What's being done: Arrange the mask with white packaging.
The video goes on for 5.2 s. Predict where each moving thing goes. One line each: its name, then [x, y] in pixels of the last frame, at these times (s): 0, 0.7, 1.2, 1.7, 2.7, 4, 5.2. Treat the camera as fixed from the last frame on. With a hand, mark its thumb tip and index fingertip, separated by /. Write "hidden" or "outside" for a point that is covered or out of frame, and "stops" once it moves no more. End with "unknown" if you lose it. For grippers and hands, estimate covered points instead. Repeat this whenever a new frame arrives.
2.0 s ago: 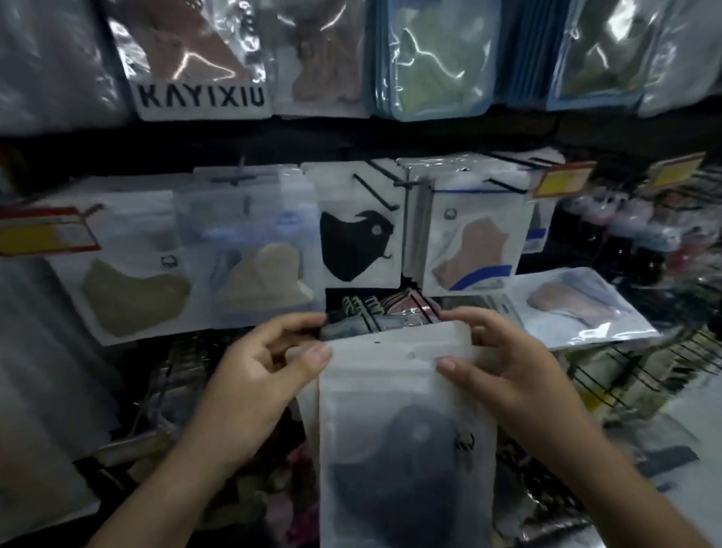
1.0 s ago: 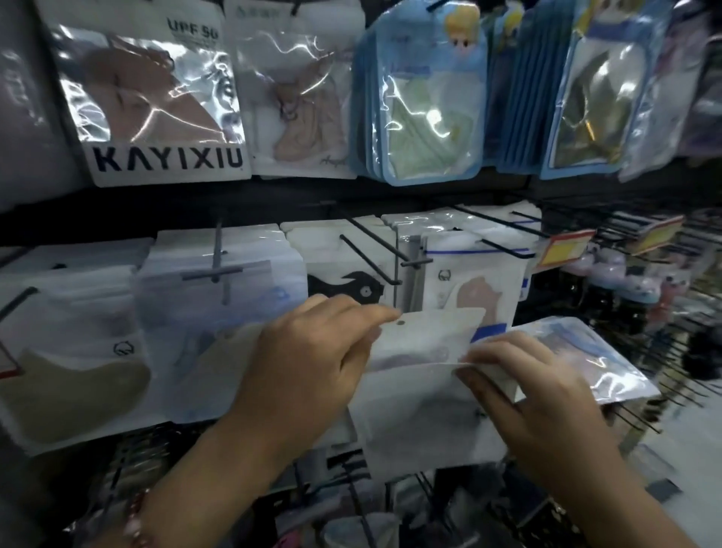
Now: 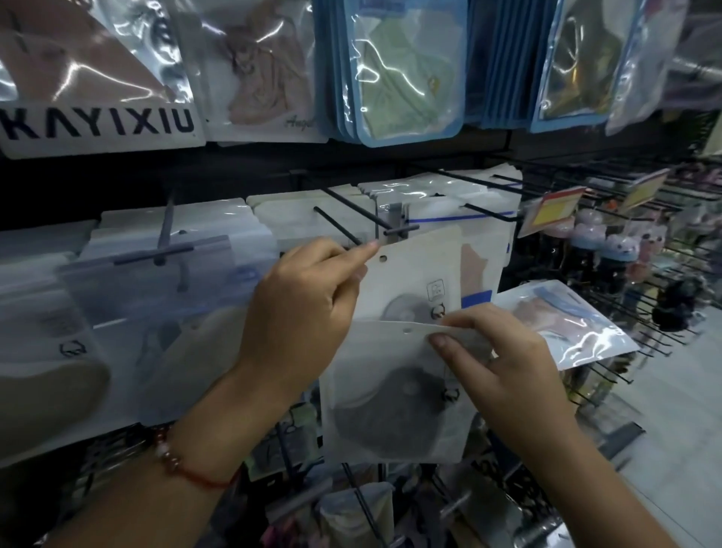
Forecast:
gray mask in white pouch: [397, 393] [429, 398] [447, 414] [439, 383] [440, 375] [392, 295] [323, 329]
second gray mask in white pouch: [412, 282] [425, 310] [419, 305] [411, 279] [389, 279] hidden hidden
left hand: [359, 269]/[375, 234] [374, 310]/[385, 282] [368, 289]/[377, 259] [363, 253]/[368, 231] [370, 323]/[368, 293] [344, 301]/[334, 246] [132, 462]/[78, 400]
right hand: [436, 335]/[440, 330] [441, 345]/[444, 343] [452, 352]/[456, 350] [444, 326]/[449, 324] [437, 312]/[433, 313] [412, 346]/[396, 289] [172, 477]/[167, 379]

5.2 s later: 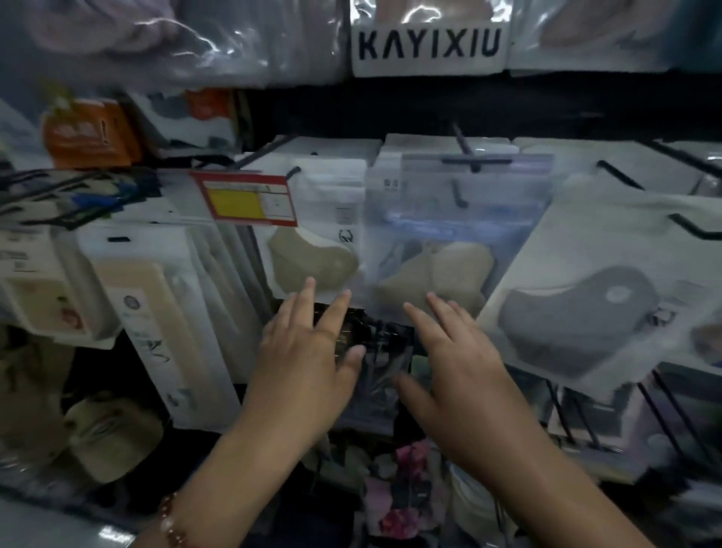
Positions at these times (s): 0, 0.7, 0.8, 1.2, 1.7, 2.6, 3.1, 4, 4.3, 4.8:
khaki mask in white pouch: [314, 240] [298, 239] [303, 237] [306, 243] [308, 245] [257, 310] [232, 339] [250, 417] [269, 424] [324, 432]
left hand: [362, 336]/[344, 274] [284, 274]/[246, 230] [286, 272]/[250, 234] [275, 267]/[274, 250] [276, 263]/[274, 248] [208, 327]/[218, 310] [163, 268]/[211, 266] [206, 323]/[231, 299] [259, 340]/[270, 356] [323, 366]/[300, 368]
right hand: [388, 362]/[405, 286] [327, 288]/[344, 249] [329, 283]/[345, 246] [343, 268]/[349, 255] [348, 263]/[352, 256] [324, 261]/[331, 256] [306, 314]/[303, 275] [319, 381]/[326, 346] [323, 365]/[334, 339] [391, 386]/[417, 321]

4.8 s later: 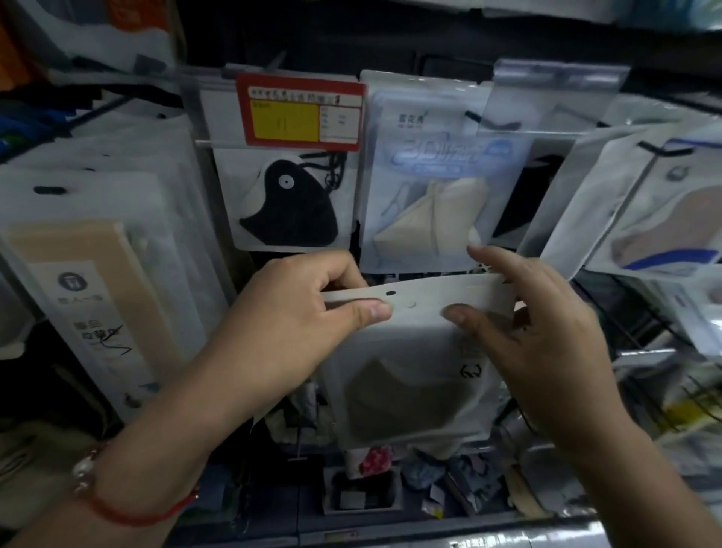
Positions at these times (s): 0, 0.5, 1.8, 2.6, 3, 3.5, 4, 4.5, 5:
khaki mask in white pouch: [412, 364] [535, 325] [650, 289] [626, 293] [644, 260] [619, 218] [592, 222] [585, 224] [585, 224]
second khaki mask in white pouch: hidden [454, 337] [701, 182] [652, 169] [674, 145] hidden hidden hidden hidden
left hand: [393, 302]/[363, 310] [497, 262]/[508, 263] [701, 142]/[670, 142] [580, 172]/[617, 132] [655, 196]/[662, 157] [620, 158]/[657, 121] [596, 199]/[620, 135] [451, 280]/[423, 237] [325, 264]/[303, 222]
right hand: [452, 312]/[470, 247] [596, 291]/[616, 266] outside [686, 215]/[677, 203] outside [687, 205]/outside [616, 247]/[667, 161] [514, 305]/[491, 251] [361, 284]/[345, 220]

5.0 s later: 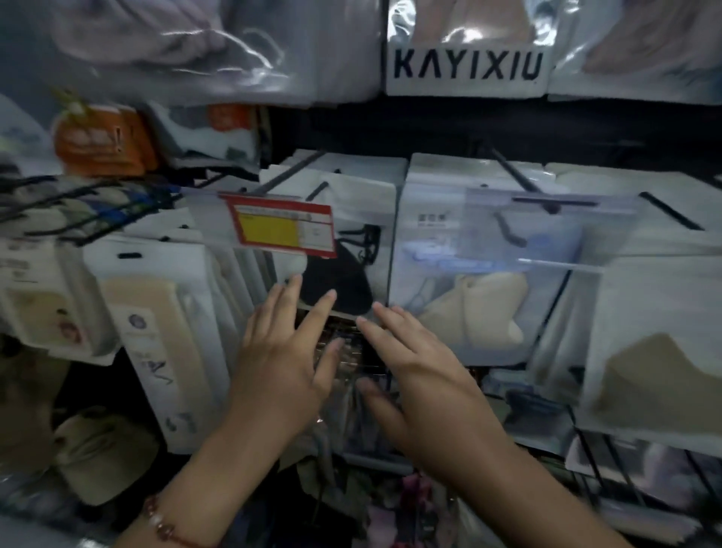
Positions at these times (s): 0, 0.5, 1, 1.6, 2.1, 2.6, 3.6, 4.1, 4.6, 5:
black mask in white pouch: [333, 258] [318, 261] [322, 268] [307, 315] [294, 361] [271, 397] [414, 524] outside outside outside
second black mask in white pouch: hidden hidden hidden hidden [186, 429] [153, 473] [348, 486] [462, 494] outside outside
left hand: [336, 339]/[327, 294] [307, 301]/[289, 243] [287, 274]/[287, 250] [242, 267]/[253, 270] [239, 309]/[245, 294] [216, 361]/[232, 329] [415, 398]/[402, 406] [573, 374]/[561, 402] outside outside
right hand: [355, 373]/[351, 304] [338, 308]/[364, 250] [364, 278]/[374, 261] [361, 291]/[351, 272] [355, 348]/[346, 303] [341, 356]/[330, 338] [491, 430]/[487, 380] outside outside outside

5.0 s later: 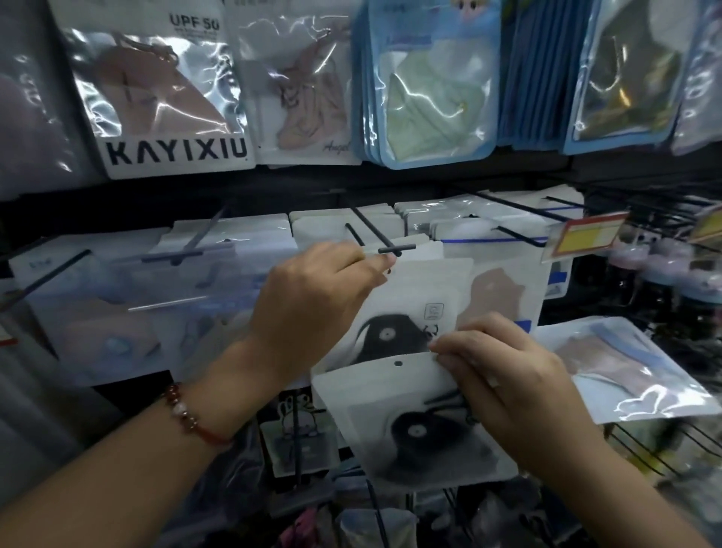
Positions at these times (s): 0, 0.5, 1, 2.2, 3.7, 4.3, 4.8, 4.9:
black mask in white pouch: [412, 420] [415, 409] [416, 396] [396, 314] [338, 347] stops
second black mask in white pouch: [400, 314] [405, 307] [390, 297] hidden hidden hidden hidden hidden
cream mask in pale blue pouch: [220, 305] [220, 305] [220, 305] [220, 305] [213, 324] [186, 350] [141, 431] [141, 435]
left hand: [376, 268]/[379, 253] [373, 270]/[376, 251] [341, 270]/[357, 252] [357, 277]/[360, 256] [186, 355]/[151, 322] [158, 374]/[158, 368] [124, 411]/[145, 379] [121, 370]/[155, 360]
right hand: [449, 351]/[435, 343] [445, 341]/[431, 334] [440, 334]/[429, 326] [414, 266]/[406, 248] [274, 340]/[292, 303] [260, 338]/[279, 321] [261, 353]/[265, 331] [272, 356]/[267, 326]

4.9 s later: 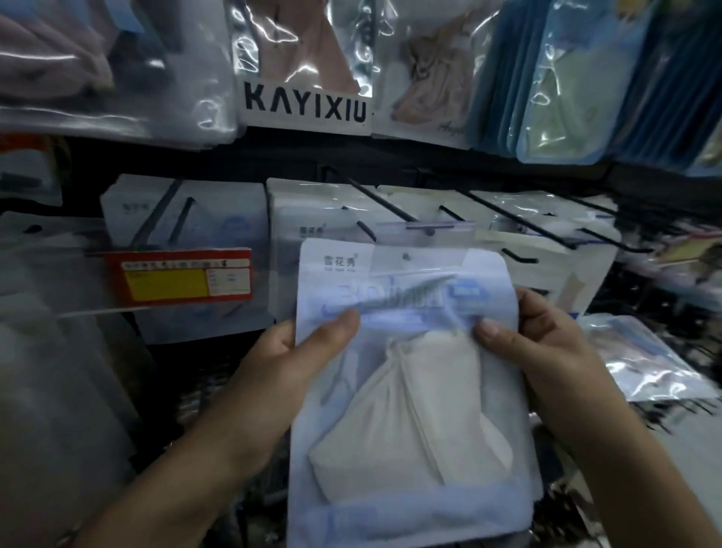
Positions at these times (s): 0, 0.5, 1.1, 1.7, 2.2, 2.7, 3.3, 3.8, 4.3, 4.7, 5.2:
cream mask in pale blue pouch: [408, 395] [408, 450] [413, 508] [270, 524] [136, 477] [203, 464] [209, 455] [214, 452] [181, 471] [159, 385] [179, 375]
second mask in pale blue pouch: hidden hidden hidden outside outside outside [171, 318] [186, 303] [111, 315] hidden hidden
red and yellow price tag: [180, 278] [180, 278] [180, 278] [180, 278] [190, 273] [213, 217] [210, 213] [215, 215] [208, 216] [214, 211] [221, 221]
left hand: [373, 334]/[374, 326] [387, 392]/[378, 377] [387, 418]/[380, 439] [150, 514]/[146, 488] outside [43, 397]/[89, 349] [126, 295]/[156, 259] [62, 312]/[127, 255] [122, 397]/[151, 354] [89, 305]/[121, 259] [117, 293]/[144, 246]
right hand: [482, 330]/[472, 302] [480, 352]/[468, 300] [460, 427]/[417, 355] [330, 428]/[321, 332] [195, 421]/[205, 416] [222, 353]/[243, 354] [221, 363]/[242, 369] [227, 363]/[248, 368] [200, 368]/[221, 354] [204, 357]/[181, 273] [199, 372]/[187, 287]

